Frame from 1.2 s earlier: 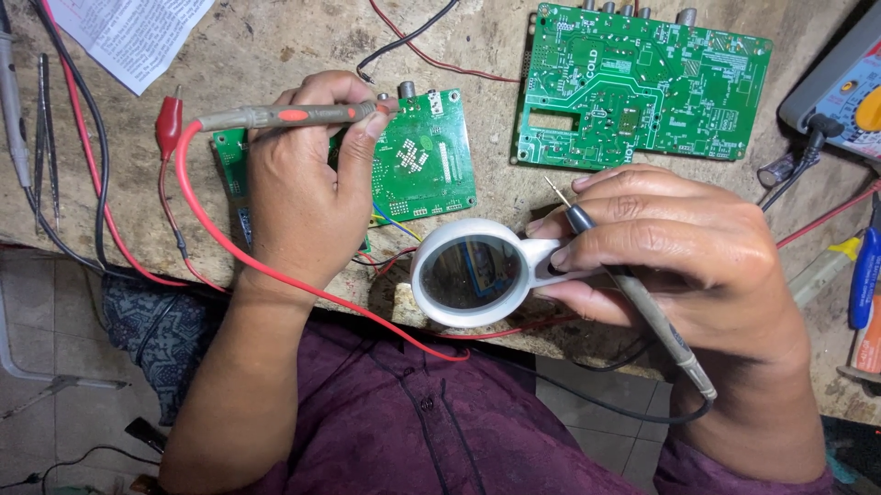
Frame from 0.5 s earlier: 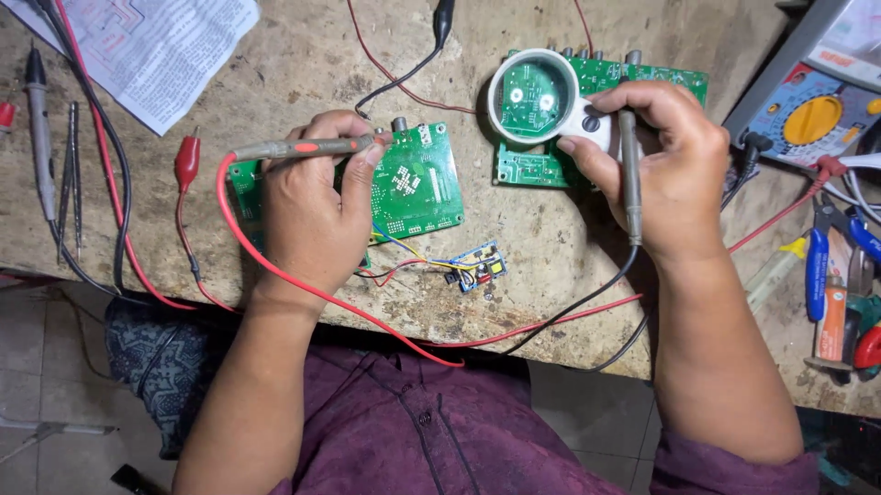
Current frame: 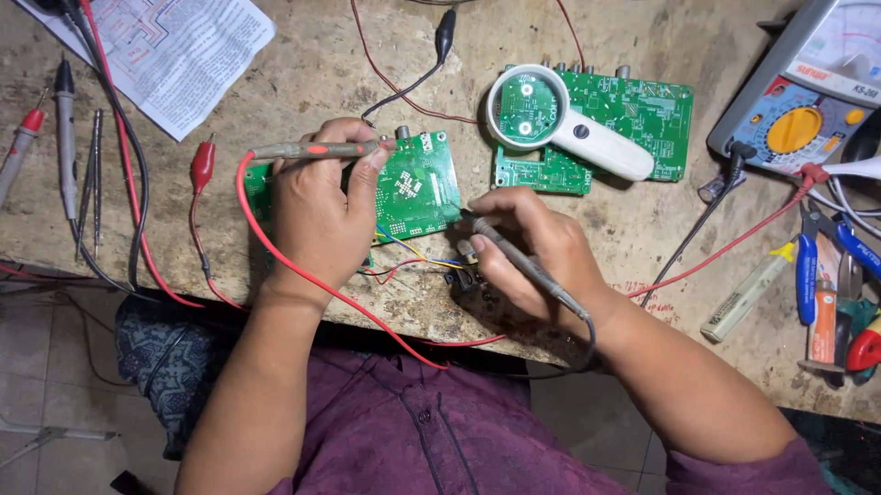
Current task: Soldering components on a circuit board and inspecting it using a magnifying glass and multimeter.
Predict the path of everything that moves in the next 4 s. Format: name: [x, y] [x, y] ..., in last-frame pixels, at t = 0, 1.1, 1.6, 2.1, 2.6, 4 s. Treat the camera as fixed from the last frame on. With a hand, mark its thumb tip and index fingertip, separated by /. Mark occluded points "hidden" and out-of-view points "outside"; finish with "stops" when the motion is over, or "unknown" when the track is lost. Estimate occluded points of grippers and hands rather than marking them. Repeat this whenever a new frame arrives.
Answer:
multimeter probe with black lead: [523, 263] [508, 277] [511, 278] [510, 277] [509, 281] [501, 279]
right hand: [482, 242]/[481, 207] [462, 250]/[467, 247] [463, 252]/[467, 246] [461, 250]/[465, 245] [450, 257]/[454, 251] [449, 256]/[449, 246]

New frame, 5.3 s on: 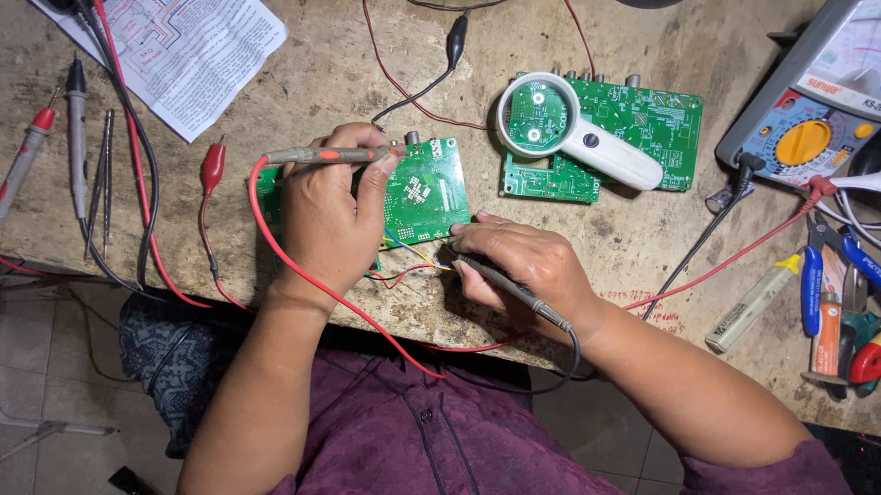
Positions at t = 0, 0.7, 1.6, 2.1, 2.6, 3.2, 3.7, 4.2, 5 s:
multimeter probe with red lead: [335, 155] [335, 156] [334, 156] [333, 156] [333, 157] [332, 156] [331, 155] [372, 220] [374, 220]
multimeter probe with black lead: [508, 285] [506, 287] [508, 286] [509, 286] [512, 286] [510, 285] [512, 285] [528, 278] [528, 275]
left hand: [391, 155]/[386, 154] [391, 156]/[386, 155] [391, 156]/[386, 155] [391, 156]/[384, 153] [390, 156]/[385, 154] [391, 156]/[384, 152] [392, 159]/[387, 157] [427, 231]/[421, 228] [426, 233]/[426, 231]

